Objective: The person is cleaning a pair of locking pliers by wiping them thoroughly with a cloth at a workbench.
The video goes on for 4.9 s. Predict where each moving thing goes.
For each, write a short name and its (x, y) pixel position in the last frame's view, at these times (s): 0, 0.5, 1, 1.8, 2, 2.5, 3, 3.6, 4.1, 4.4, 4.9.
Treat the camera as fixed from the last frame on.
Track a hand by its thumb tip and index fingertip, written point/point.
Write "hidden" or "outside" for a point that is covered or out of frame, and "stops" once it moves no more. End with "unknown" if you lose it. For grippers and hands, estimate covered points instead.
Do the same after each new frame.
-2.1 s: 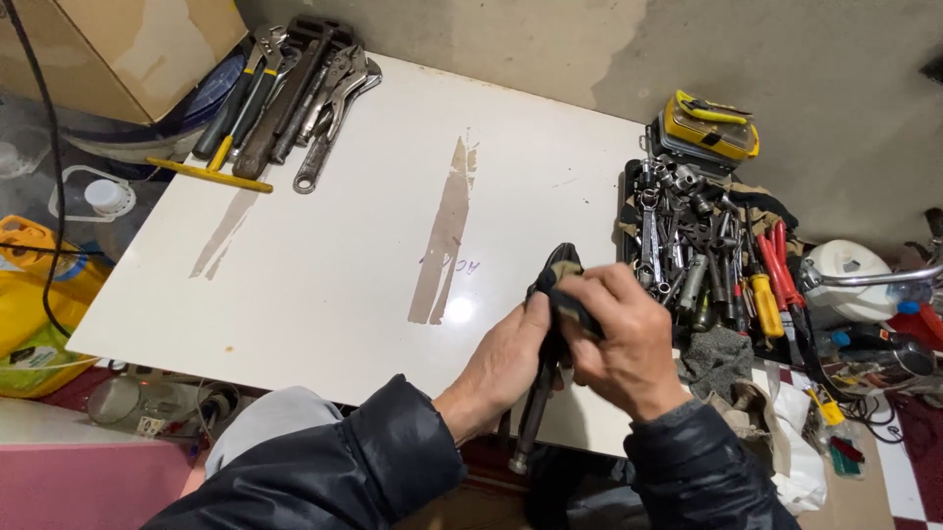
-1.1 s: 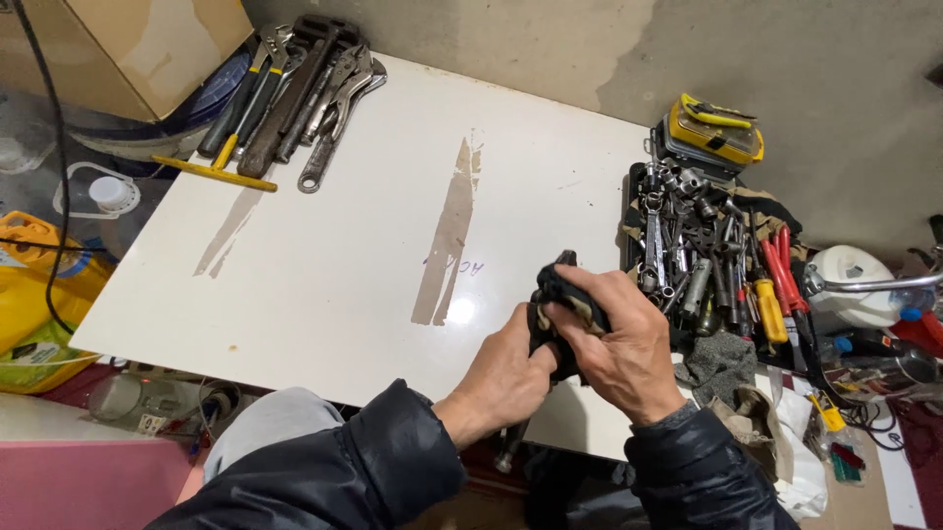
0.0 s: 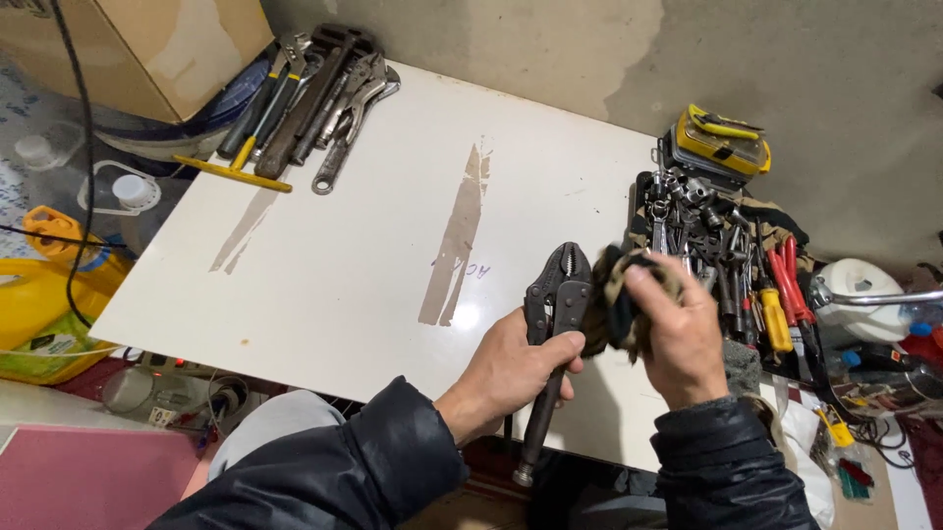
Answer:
dark locking pliers: (551, 353) (562, 359) (560, 329) (560, 318) (559, 325) (545, 324) (549, 308) (550, 308) (546, 309) (548, 305) (548, 312)
camouflage cloth: (619, 302) (621, 284) (619, 292) (605, 276) (609, 275) (582, 278) (599, 263) (597, 262) (590, 265) (577, 265) (582, 253)
left hand: (583, 335)/(572, 342) (594, 354)/(583, 359) (595, 326)/(580, 324) (608, 320)/(590, 309) (604, 323)/(583, 312) (575, 325)/(573, 308) (575, 310)/(584, 294) (576, 310)/(579, 288) (581, 311)/(580, 293) (579, 310)/(581, 294) (589, 304)/(574, 291)
right hand: (622, 274)/(623, 259) (625, 268)/(627, 247) (610, 272)/(609, 250) (605, 270)/(594, 257) (611, 269)/(604, 256) (585, 280)/(573, 259) (587, 265)/(588, 240) (598, 257)/(591, 241) (591, 260)/(586, 246) (578, 267)/(567, 248) (578, 240)/(584, 228)

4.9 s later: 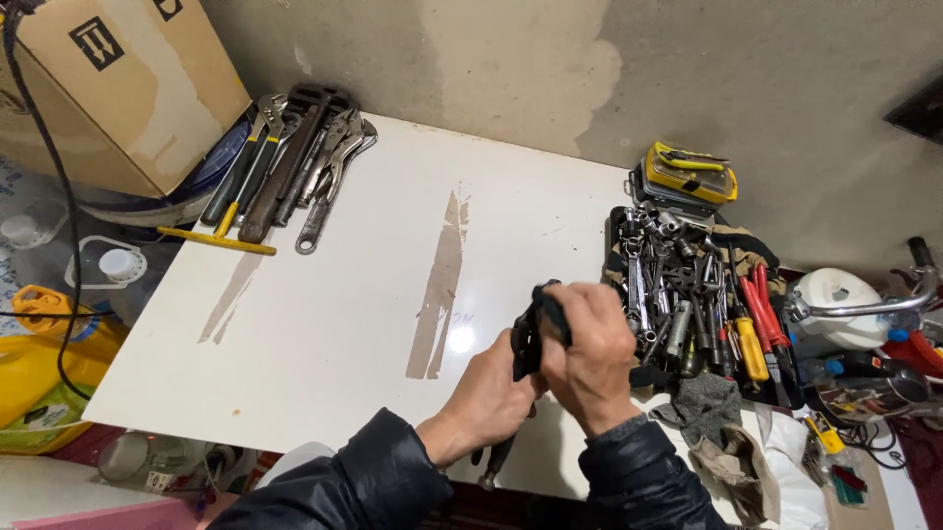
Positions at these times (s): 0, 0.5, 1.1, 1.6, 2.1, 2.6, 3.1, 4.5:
dark locking pliers: (522, 374) (523, 373) (527, 374) (509, 365) (509, 366) (531, 384) (512, 369) (507, 352)
camouflage cloth: (548, 318) (555, 311) (572, 305) (548, 386) (598, 316) (579, 296) (551, 368) (554, 371)
left hand: (557, 367)/(546, 349) (544, 372)/(536, 356) (543, 381)/(534, 366) (548, 365)/(519, 365) (542, 340)/(525, 355) (562, 381)/(545, 375) (534, 346)/(538, 353) (541, 360)/(526, 342)
right hand: (544, 307)/(549, 294) (554, 302)/(555, 296) (581, 278)/(584, 273) (535, 396)/(549, 358) (596, 313)/(600, 299) (598, 291)/(602, 272) (540, 405)/(537, 353) (540, 396)/(525, 353)

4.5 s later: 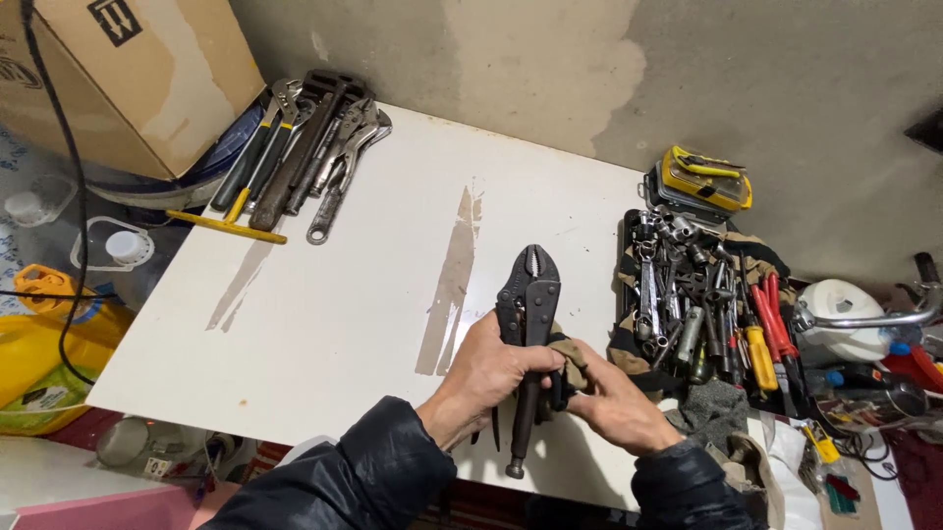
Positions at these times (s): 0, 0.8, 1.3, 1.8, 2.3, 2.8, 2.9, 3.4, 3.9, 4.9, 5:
dark locking pliers: (526, 350) (536, 371) (549, 382) (543, 379) (558, 390) (557, 397) (552, 393) (551, 393) (540, 386) stops
camouflage cloth: (567, 371) (566, 325) (607, 313) (578, 320) (601, 305) (605, 325) (601, 326) (599, 330) (568, 326) (619, 318) (581, 325)
left hand: (560, 360)/(546, 341) (552, 373)/(572, 357) (577, 379)/(569, 366) (573, 372)/(570, 377) (584, 391)/(579, 390) (583, 403)/(576, 391) (577, 397)/(575, 378) (574, 396)/(570, 382) (565, 376)/(564, 369) (570, 374)/(567, 362) (575, 374)/(572, 367)
right hand: (554, 395)/(538, 352) (553, 346)/(586, 284) (607, 311)/(601, 288) (577, 320)/(573, 290) (617, 292)/(611, 288) (608, 302)/(605, 298) (602, 308)/(599, 302) (600, 314)/(595, 309) (564, 328)/(557, 321) (623, 309)/(648, 281) (573, 329)/(583, 298)

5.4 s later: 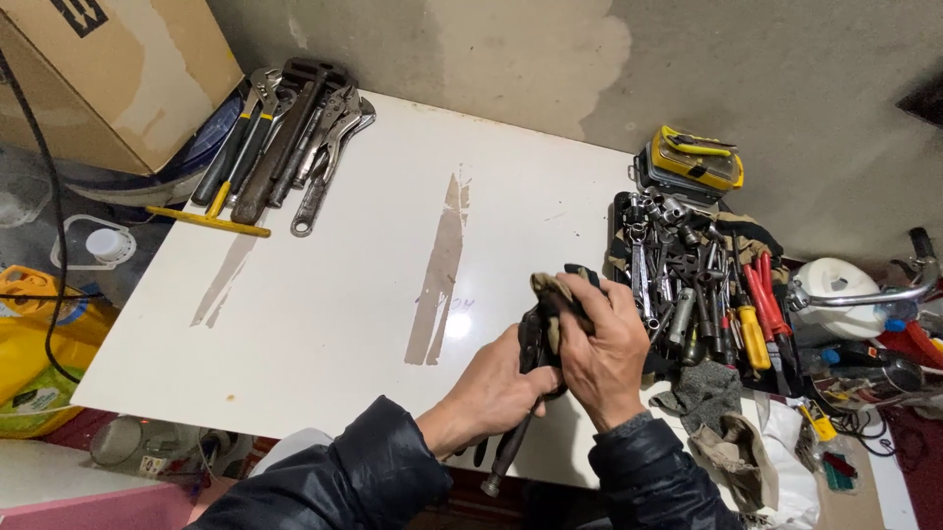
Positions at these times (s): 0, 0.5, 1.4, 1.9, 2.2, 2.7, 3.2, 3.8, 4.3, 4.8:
camouflage cloth: (563, 302) (556, 299) (577, 301) (570, 302) (596, 293) (592, 297) (598, 300) (602, 322) (547, 322) (549, 321)
left hand: (554, 375)/(559, 354) (551, 381)/(547, 371) (569, 394)/(568, 373) (563, 393)/(559, 380) (569, 387)/(564, 368) (573, 391)/(570, 371) (573, 377)/(566, 378) (571, 378)/(565, 366) (561, 370)/(559, 353) (555, 371)/(550, 349)
right hand: (562, 301)/(561, 277) (549, 321)/(539, 294) (570, 287)/(565, 273) (559, 305)/(553, 292) (627, 275)/(620, 267) (600, 278)/(591, 265) (589, 307)/(583, 285) (599, 306)/(596, 297) (542, 326)/(533, 319) (542, 324)/(534, 318)

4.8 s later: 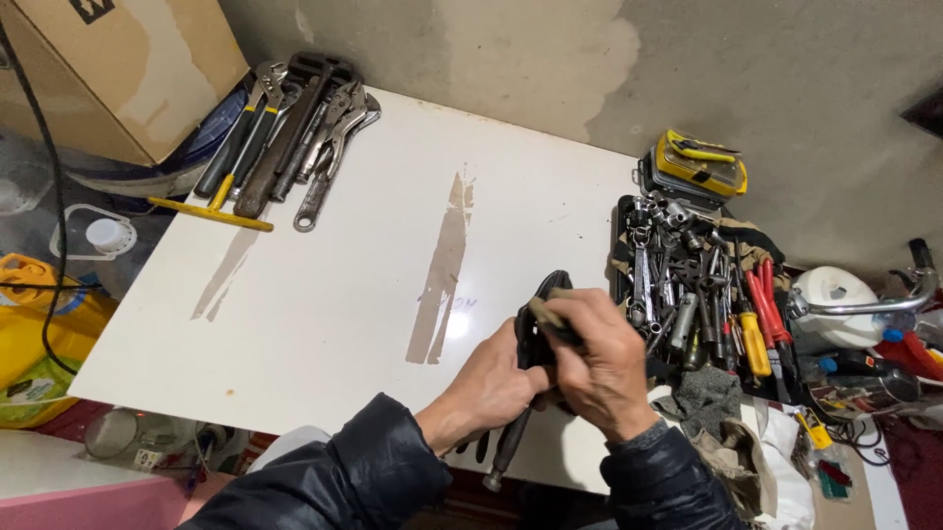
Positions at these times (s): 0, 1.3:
dark locking pliers: (530, 371) (517, 355)
camouflage cloth: (553, 321) (556, 362)
left hand: (558, 371)/(554, 349) (512, 277)/(567, 334)
right hand: (546, 324)/(538, 318) (549, 402)/(553, 355)

